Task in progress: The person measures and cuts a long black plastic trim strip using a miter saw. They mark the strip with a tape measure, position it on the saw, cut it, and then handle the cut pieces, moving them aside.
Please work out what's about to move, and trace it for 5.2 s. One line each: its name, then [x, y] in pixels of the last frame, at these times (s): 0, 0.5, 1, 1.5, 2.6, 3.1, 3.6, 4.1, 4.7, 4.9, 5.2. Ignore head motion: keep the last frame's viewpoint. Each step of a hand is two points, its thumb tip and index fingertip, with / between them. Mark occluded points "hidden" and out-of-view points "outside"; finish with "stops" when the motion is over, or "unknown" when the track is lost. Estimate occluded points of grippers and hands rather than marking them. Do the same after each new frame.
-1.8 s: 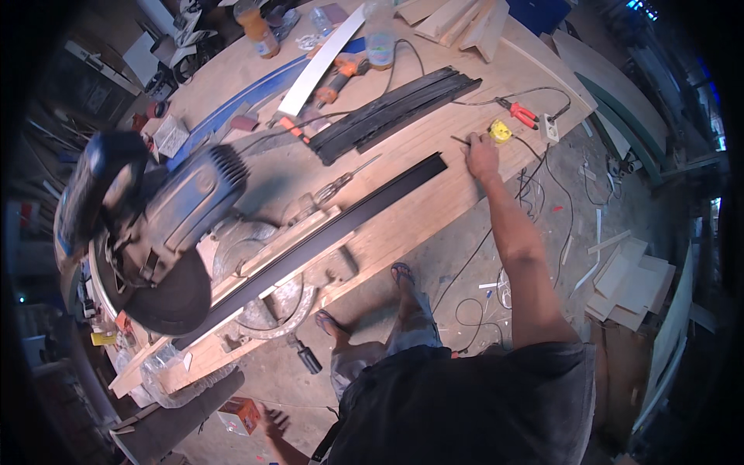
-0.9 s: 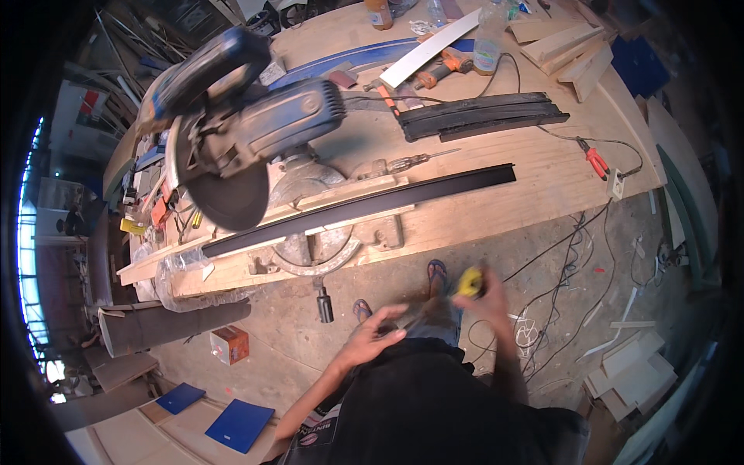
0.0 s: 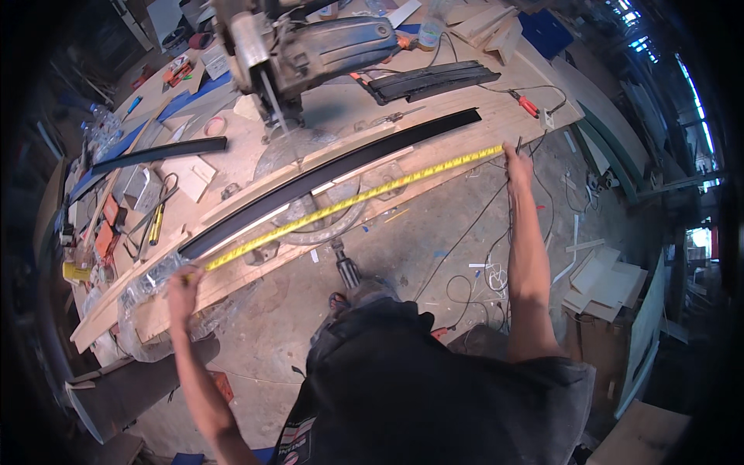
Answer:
yellow tape measure: [189, 277] [175, 258] [178, 263] [182, 262] [187, 259] [179, 268] [179, 267] [181, 268] [177, 274] stops
black pencil: [518, 145] [492, 115] [500, 156] [382, 246] [218, 224] [249, 219] [248, 217] [252, 198] [259, 201] stops
left hand: [203, 271]/[201, 275] [184, 259]/[179, 264] [190, 255]/[183, 258] [195, 252]/[188, 254] [198, 249]/[193, 248] [190, 257]/[183, 258] [190, 257]/[183, 258] [192, 256]/[185, 258] [195, 263]/[188, 263] stops
right hand: [502, 143]/[501, 153] [479, 115]/[487, 123] [506, 139]/[497, 141] [381, 230]/[365, 238] [215, 230]/[215, 224] [240, 218]/[235, 208] [256, 224]/[236, 211] [248, 215]/[243, 208] [257, 220]/[246, 216] stops

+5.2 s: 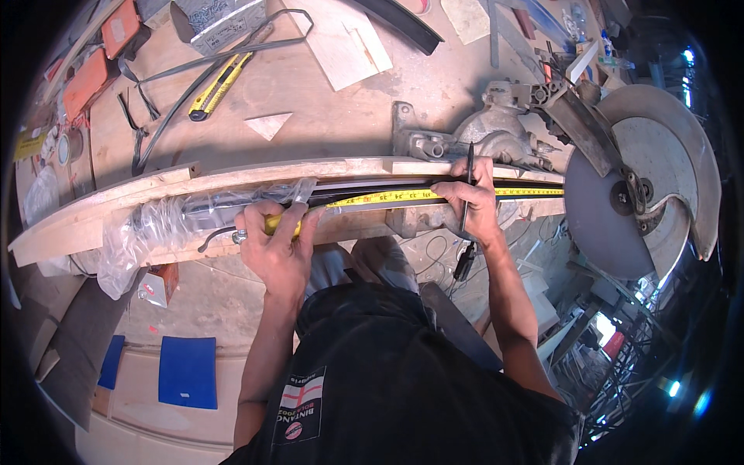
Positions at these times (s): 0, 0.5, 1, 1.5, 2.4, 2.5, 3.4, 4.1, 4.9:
yellow tape measure: [279, 224] [279, 223] [289, 218] [286, 207] [281, 211] [281, 210] [278, 206] stops
black pencil: [467, 186] [464, 185] [491, 240] [481, 206] [448, 171] [448, 171] [444, 171] [440, 176] [491, 212]
left hand: [318, 214]/[303, 206] [316, 214]/[300, 206] [311, 195]/[295, 193] [304, 184]/[283, 179] [306, 189]/[284, 184] [305, 187]/[284, 183] [303, 187]/[279, 184] stops
right hand: [439, 196]/[434, 189] [439, 196]/[431, 187] [485, 214]/[484, 191] [448, 189]/[445, 182] [413, 170]/[410, 166] [413, 169]/[410, 164] [409, 172]/[409, 166] [406, 175]/[406, 169] [478, 200]/[464, 201]

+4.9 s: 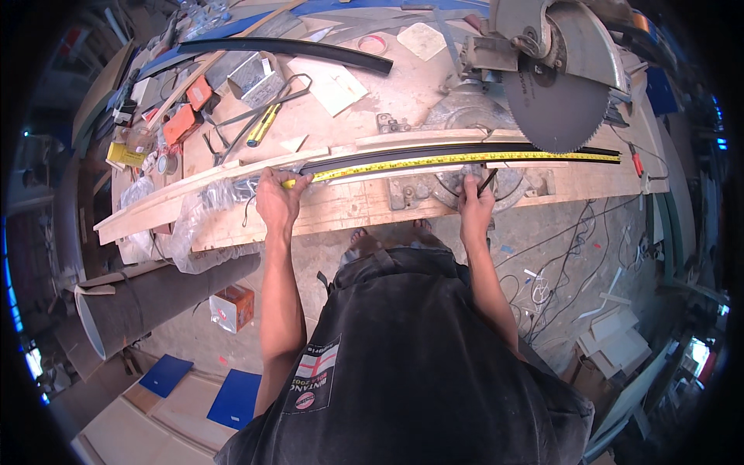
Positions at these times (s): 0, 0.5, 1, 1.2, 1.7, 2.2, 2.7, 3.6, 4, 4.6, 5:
yellow tape measure: [287, 184] [287, 183] [291, 186] [305, 194] [313, 250] [281, 234] [240, 127] [239, 135] stops
black pencil: [486, 183] [484, 180] [513, 206] [528, 221] [572, 270] [313, 209] [301, 113] [310, 118] stops
long black plastic trim strip: [467, 151] [467, 151] [467, 151] [467, 151] [467, 151] [467, 151] [467, 151] [467, 151] [458, 154] [477, 156] [489, 150]
left hand: [310, 179]/[297, 178] [306, 179]/[295, 177] [312, 184]/[304, 180] [328, 193]/[320, 185] [342, 257]/[340, 246] [303, 238]/[297, 216] [255, 140]/[239, 121] [299, 184]/[279, 150] [306, 194]/[290, 163] [344, 181]/[337, 157] [359, 173]/[343, 143]
right hand: [470, 176]/[461, 183] [469, 167]/[463, 176] [483, 168]/[470, 170] [540, 184]/[525, 174] [552, 241]/[532, 239] [288, 214]/[294, 203] [300, 128]/[299, 106] [574, 190]/[569, 192] [570, 152]/[562, 158] [578, 156]/[568, 162] [575, 152]/[569, 158]

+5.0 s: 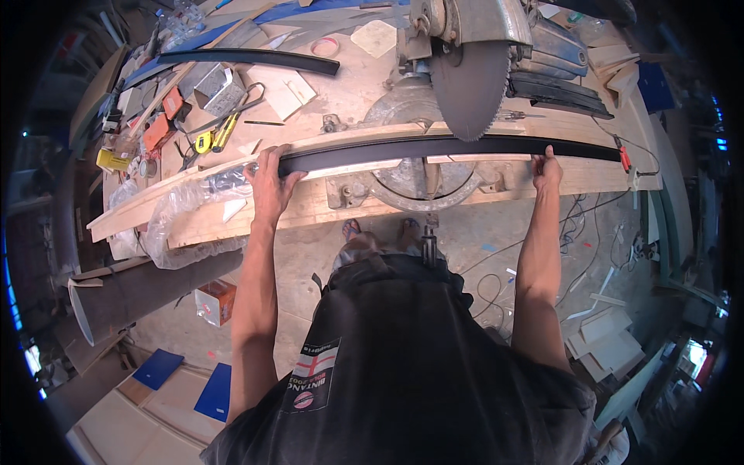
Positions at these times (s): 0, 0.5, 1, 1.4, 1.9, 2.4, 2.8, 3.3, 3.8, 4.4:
long black plastic trim strip: [448, 145] [457, 144] [462, 141] [465, 140] [465, 140] [466, 139] [473, 140] [481, 144] [487, 136] [531, 139]
blue and silver miter saw: [471, 46] [471, 46] [471, 46] [471, 46] [471, 46] [471, 46] [471, 46] [471, 46] [472, 40] [482, 76]
left hand: [304, 173]/[287, 146] [327, 170]/[306, 139] [329, 168]/[307, 136] [334, 168]/[308, 134] [339, 166]/[312, 131] [339, 166]/[312, 132] [370, 162]/[345, 120] [402, 161]/[381, 127] [403, 156]/[379, 122] [401, 155]/[377, 123]
right hand: [549, 145]/[542, 152] [560, 146]/[553, 152] [559, 141]/[552, 147] [553, 141]/[544, 145] [557, 141]/[548, 145] [557, 141]/[548, 146] [616, 105]/[636, 103] [579, 3]/outside [578, 7]/outside [572, 84]/[572, 33]

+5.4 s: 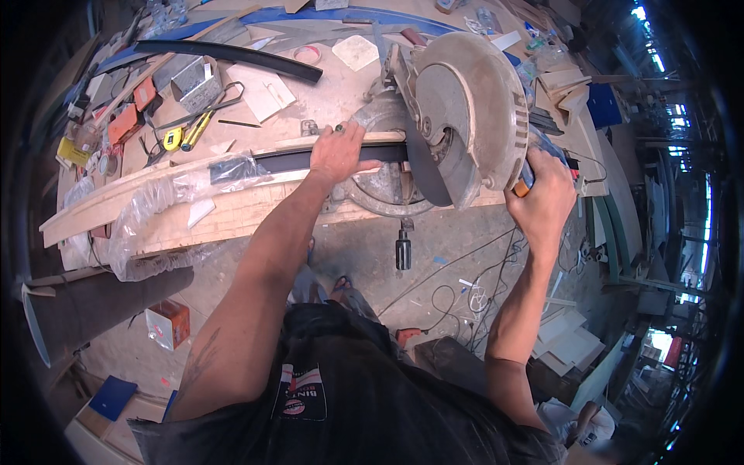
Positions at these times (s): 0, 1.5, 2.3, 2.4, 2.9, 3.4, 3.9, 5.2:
long black plastic trim strip: [395, 152] [394, 152] [392, 152] [391, 153] [392, 153] [392, 153] [498, 157] [498, 157]
blue and silver miter saw: [463, 122] [458, 131] [455, 133] [454, 134] [454, 136] [452, 138] [450, 139] [480, 66]
right hand: [514, 178]/[525, 162] [502, 192]/[515, 177] [499, 196]/[510, 179] [498, 197]/[509, 180] [496, 198]/[507, 185] [493, 201]/[505, 187] [488, 204]/[497, 186] [566, 75]/[565, 38]

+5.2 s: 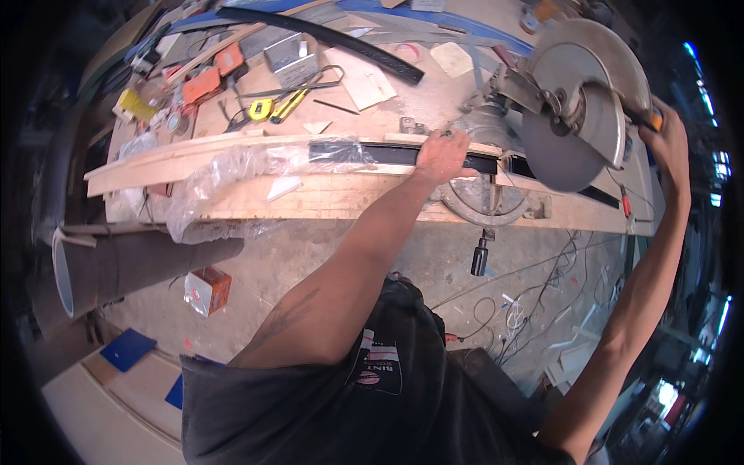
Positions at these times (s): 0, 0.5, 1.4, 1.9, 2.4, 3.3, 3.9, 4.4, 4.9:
long black plastic trim strip: [570, 188] [570, 188] [570, 188] [556, 178] [558, 277] [293, 215] [272, 59] [305, 45] [308, 39]
blue and silver miter saw: [578, 105] [577, 98] [576, 87] stops
left hand: [474, 177]/[463, 139] [471, 176]/[459, 142] [458, 170]/[444, 134] [425, 208]/[405, 161] [448, 283]/[441, 242] [236, 158]/[261, 155] [205, 37]/[217, 35] [231, 24]/[233, 25] [233, 20]/[214, 24]
right hand: [644, 127]/[646, 93] [644, 96]/[640, 62] [589, 200]/[575, 208] [579, 178]/[571, 177] [594, 281]/[587, 270] [321, 255]/[310, 235] [364, 93]/[359, 93] [391, 82]/[385, 87] [398, 76]/[388, 81]

